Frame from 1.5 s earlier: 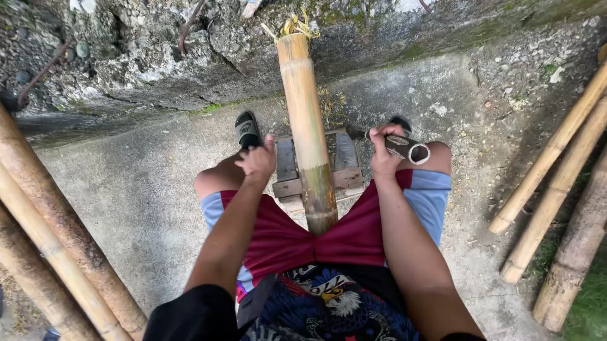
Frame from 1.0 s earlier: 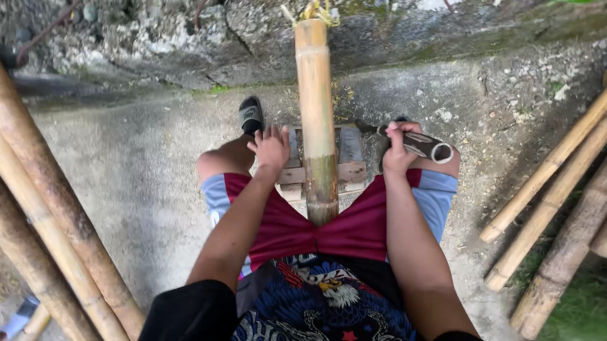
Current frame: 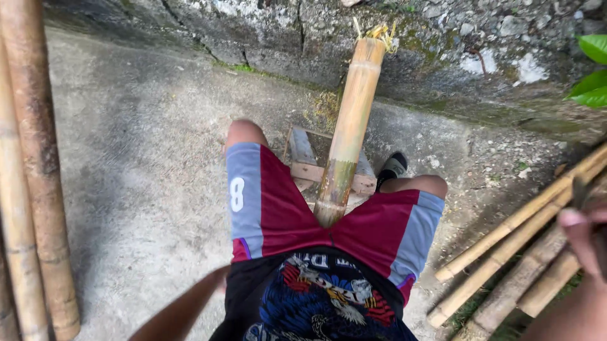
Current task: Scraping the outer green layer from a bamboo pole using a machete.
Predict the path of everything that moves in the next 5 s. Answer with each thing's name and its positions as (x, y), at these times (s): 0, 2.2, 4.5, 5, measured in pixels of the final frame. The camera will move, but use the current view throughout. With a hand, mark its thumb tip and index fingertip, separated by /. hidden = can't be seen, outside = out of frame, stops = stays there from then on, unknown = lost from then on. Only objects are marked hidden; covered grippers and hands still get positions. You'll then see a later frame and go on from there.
black-handled machete: (590, 220) (450, 263) (526, 203) (389, 208)
left hand: (239, 246)/(238, 249) (222, 249)/(217, 257) (307, 183)/(305, 196) (294, 184)/(304, 190)
right hand: (570, 220)/(575, 234) (433, 271)/(437, 281) (584, 286)/(570, 254) (452, 221)/(435, 221)

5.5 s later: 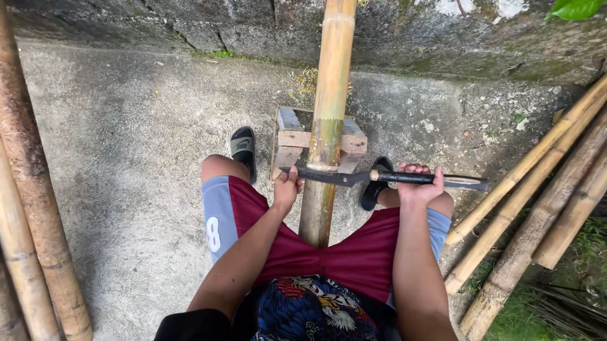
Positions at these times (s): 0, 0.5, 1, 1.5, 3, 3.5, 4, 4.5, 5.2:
black-handled machete: (384, 176) (385, 171) (385, 176) (385, 174) (391, 166) (393, 165) (393, 168) (398, 168) (401, 166)
left hand: (295, 168)/(298, 176) (298, 166)/(301, 174) (286, 157)/(299, 165) (279, 155)/(303, 163) (290, 140)/(303, 155) (292, 138)/(305, 156) (292, 147)/(304, 160) (320, 146)/(311, 133) (325, 144)/(321, 131)
right hand: (444, 168)/(428, 173) (426, 163)/(408, 171) (423, 161)/(411, 172) (419, 163)/(411, 172) (420, 158)/(415, 166) (422, 157)/(418, 165) (424, 158)/(420, 166) (427, 163)/(422, 172) (429, 160)/(424, 169)

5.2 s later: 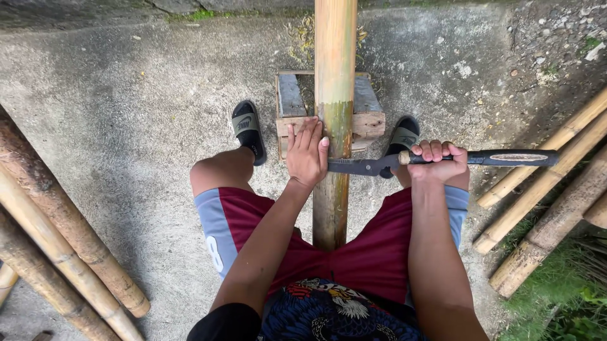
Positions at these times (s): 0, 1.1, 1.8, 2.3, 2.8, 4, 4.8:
black-handled machete: (417, 158) (418, 139) (421, 101) (408, 155) (411, 137) (416, 89) (411, 158)
left hand: (324, 140)/(319, 122) (325, 114)/(321, 101) (321, 69)/(318, 63) (312, 137)/(310, 127) (312, 114)/(312, 112) (310, 59)/(308, 62) (319, 136)/(314, 125)
right hand: (454, 144)/(448, 156) (456, 125)/(450, 137) (462, 88)/(455, 102) (444, 141)/(439, 153) (450, 123)/(444, 135) (458, 76)/(452, 91) (447, 146)/(441, 156)

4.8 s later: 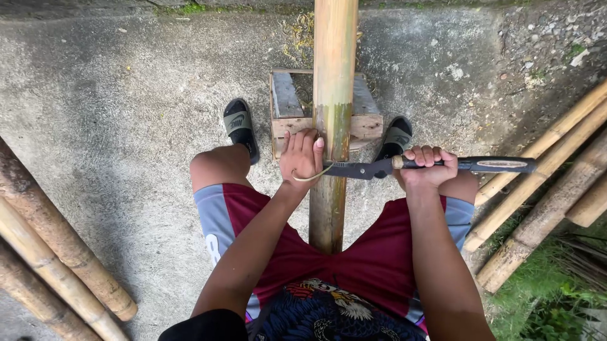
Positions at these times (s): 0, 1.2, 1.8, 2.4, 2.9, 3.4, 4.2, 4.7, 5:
black-handled machete: (411, 163) (412, 148) (424, 109) (414, 169) stops
left hand: (319, 140)/(314, 129) (324, 121)/(320, 122) (328, 75)/(320, 76) (329, 149)/(321, 140) (330, 148)/(323, 139) (329, 148)/(323, 138) (332, 145)/(324, 136) (336, 144)/(328, 134) (339, 145)/(329, 136)
right hand: (446, 150)/(440, 160) (446, 136)/(441, 146) (460, 95)/(454, 109) (442, 156)/(439, 167) (440, 159)/(435, 170) (441, 157)/(437, 168) (444, 160)/(439, 171) stops

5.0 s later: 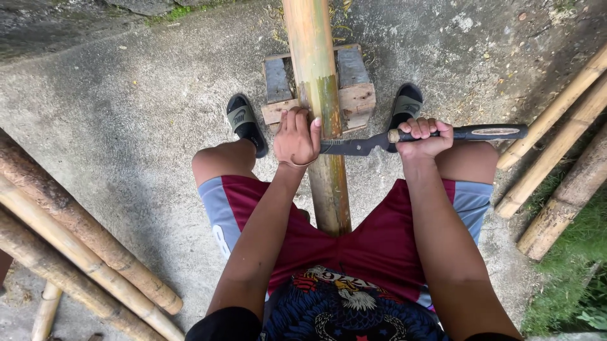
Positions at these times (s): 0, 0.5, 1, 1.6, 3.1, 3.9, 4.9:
black-handled machete: (406, 135) (405, 134) (407, 128) (409, 127) (410, 99) (412, 77) (406, 129)
left hand: (317, 119)/(307, 111) (319, 119)/(307, 110) (317, 112)/(307, 110) (313, 117)/(305, 116) (309, 80)/(302, 82) (313, 47)/(298, 44) (316, 122)/(306, 117)
right hand: (441, 120)/(435, 132) (440, 119)/(433, 131) (438, 113)/(432, 125) (441, 110)/(436, 124) (446, 82)/(440, 96) (452, 62)/(446, 76) (436, 112)/(431, 125)

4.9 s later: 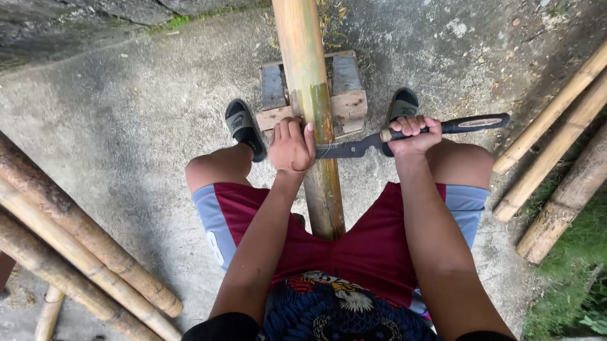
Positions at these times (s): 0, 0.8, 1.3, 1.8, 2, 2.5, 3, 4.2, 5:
black-handled machete: (398, 134) (398, 134) (398, 114) (399, 96) (399, 90) (398, 80) (402, 130) (406, 135) (407, 139)
left hand: (309, 128)/(300, 124) (307, 127)/(300, 126) (305, 102)/(298, 106) (301, 82)/(294, 89) (301, 76)/(294, 84) (305, 52)/(292, 59) (313, 128)/(304, 123) (322, 129)/(313, 128) (328, 127)/(318, 125)
right hand: (429, 117)/(424, 129) (429, 116)/(426, 129) (429, 99)/(425, 112) (433, 76)/(429, 90) (432, 71)/(428, 84) (432, 64)/(428, 78) (431, 113)/(427, 125) (430, 120)/(428, 131) (433, 127)/(428, 138)

